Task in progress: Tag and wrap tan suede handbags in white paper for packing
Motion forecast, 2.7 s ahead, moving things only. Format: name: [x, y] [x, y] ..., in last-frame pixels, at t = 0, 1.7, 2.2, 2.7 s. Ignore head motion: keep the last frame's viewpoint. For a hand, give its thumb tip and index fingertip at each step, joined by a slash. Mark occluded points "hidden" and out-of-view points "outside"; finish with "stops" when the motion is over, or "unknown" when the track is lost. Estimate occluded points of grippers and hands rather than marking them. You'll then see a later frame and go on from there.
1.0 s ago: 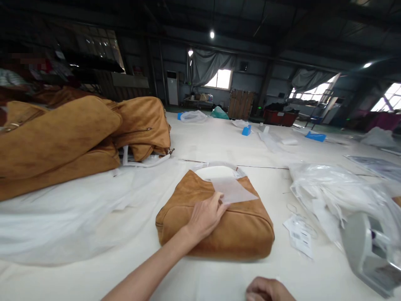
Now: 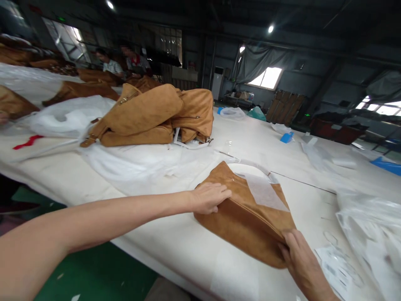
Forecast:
tan suede handbag: [246, 216] [243, 195] stops
left hand: [215, 211]/[224, 203] [218, 221]/[226, 199] [237, 223]/[246, 208] [234, 251]/[250, 220]

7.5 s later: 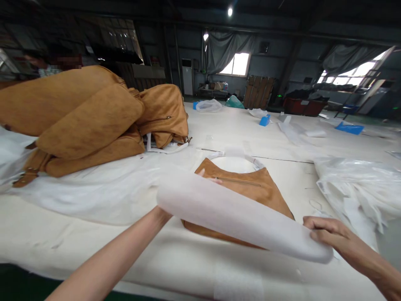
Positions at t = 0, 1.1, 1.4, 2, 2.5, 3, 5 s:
tan suede handbag: [239, 194] [236, 195] [235, 190] [238, 191] [233, 194] stops
narrow white paper strip: [235, 162] [235, 162] [235, 162] [235, 162] [235, 162] [235, 162] [236, 154]
wide white paper sheet: [241, 217] [238, 237] [240, 226] [248, 229] [237, 233] [230, 239] [230, 239]
right hand: [309, 231]/[314, 245] [281, 236]/[286, 244] [285, 222]/[289, 229] [229, 234]/[217, 225] [266, 243]/[253, 233] [274, 248]/[256, 234] [239, 148]/[238, 149]

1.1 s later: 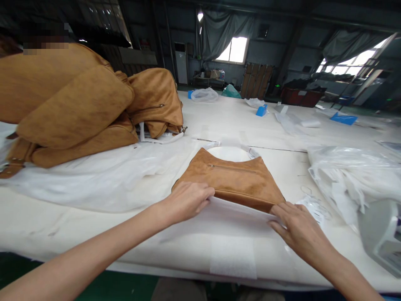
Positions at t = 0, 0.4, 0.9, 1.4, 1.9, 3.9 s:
wide white paper sheet: [232, 220] [234, 211] [242, 213] [231, 216] [224, 223] [224, 223]
left hand: [206, 201]/[205, 204] [212, 191]/[214, 188] [212, 196]/[216, 199] [208, 202]/[214, 208] [202, 203]/[204, 208] unknown
right hand: [272, 218]/[276, 224] [276, 205]/[279, 211] [223, 218]/[212, 210] [257, 224]/[246, 216] [265, 229]/[249, 217] [234, 137]/[233, 138]

